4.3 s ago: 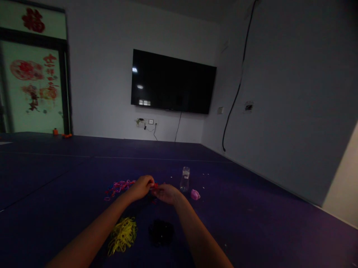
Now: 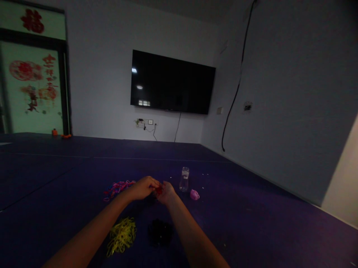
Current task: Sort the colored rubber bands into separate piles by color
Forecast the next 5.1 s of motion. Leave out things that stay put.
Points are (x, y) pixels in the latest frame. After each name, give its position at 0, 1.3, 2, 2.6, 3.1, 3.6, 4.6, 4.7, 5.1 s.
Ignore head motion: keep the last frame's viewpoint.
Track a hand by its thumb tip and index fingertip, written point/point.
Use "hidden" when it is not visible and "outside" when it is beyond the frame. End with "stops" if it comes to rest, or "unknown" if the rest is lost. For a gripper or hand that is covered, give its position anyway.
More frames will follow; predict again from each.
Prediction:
first bunch of red rubber bands: (159, 190) (192, 219) (192, 222) (192, 225) hidden hidden hidden hidden hidden
left hand: (153, 190)/(161, 193) (163, 184)/(171, 185) (161, 183)/(169, 184) unknown
right hand: (162, 182)/(157, 181) (193, 192)/(186, 208) (194, 191)/(184, 208) (193, 192)/(186, 204) (165, 193)/(163, 194) stops

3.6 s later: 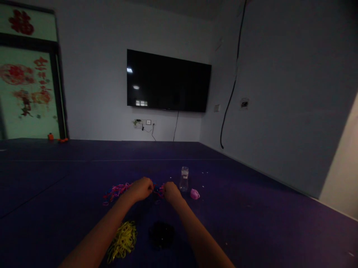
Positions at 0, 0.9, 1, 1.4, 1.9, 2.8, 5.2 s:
right hand: (165, 193)/(163, 193) (164, 196)/(162, 193) (164, 195)/(162, 194) (164, 195)/(162, 192) (163, 195)/(158, 194) (162, 192)/(158, 191) (161, 181)/(161, 181)

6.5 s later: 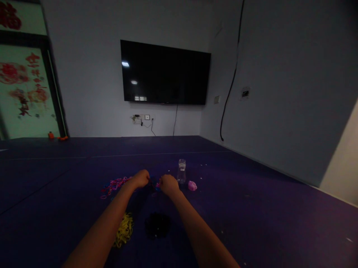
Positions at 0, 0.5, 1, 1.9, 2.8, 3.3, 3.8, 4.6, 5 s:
left hand: (146, 183)/(150, 186) (148, 184)/(153, 186) (147, 184)/(150, 185) (146, 177)/(151, 178) (138, 192)/(140, 190) (143, 183)/(144, 185) (148, 181)/(148, 185) (147, 177)/(152, 178) (147, 177)/(152, 177)

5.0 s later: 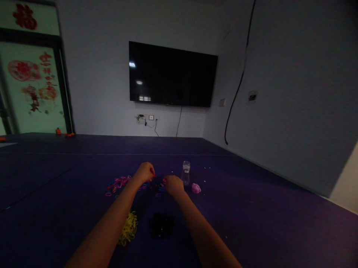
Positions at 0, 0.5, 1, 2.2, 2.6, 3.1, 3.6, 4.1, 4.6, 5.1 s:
second bunch of red rubber bands: (164, 181) hidden hidden (159, 176) (162, 179) (163, 181) (175, 193) (191, 208) (194, 215) (197, 222)
left hand: (150, 177)/(155, 177) (150, 176)/(155, 177) (151, 176)/(156, 177) (155, 178)/(159, 179) (161, 177)/(165, 177) (159, 179)/(164, 180) (164, 168)/(167, 168) (133, 198)/(135, 194) (125, 193)/(128, 193) (125, 193)/(129, 194)
right hand: (165, 183)/(164, 184) (165, 183)/(164, 184) (167, 182)/(166, 184) (160, 175)/(159, 176) (164, 172)/(161, 176) unknown

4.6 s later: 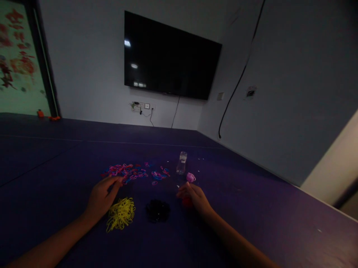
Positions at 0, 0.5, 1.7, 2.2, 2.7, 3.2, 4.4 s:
left hand: (122, 181)/(124, 181) (122, 181)/(125, 181) (123, 178)/(127, 175) (122, 171)/(127, 167) (124, 174)/(127, 173) (122, 171)/(124, 173) (118, 166)/(122, 171)
right hand: (187, 183)/(180, 192) (193, 179)/(185, 188) (170, 173)/(171, 175) (176, 171)/(176, 174) (193, 200)/(193, 202) (194, 200)/(191, 200) (180, 204)/(174, 200)

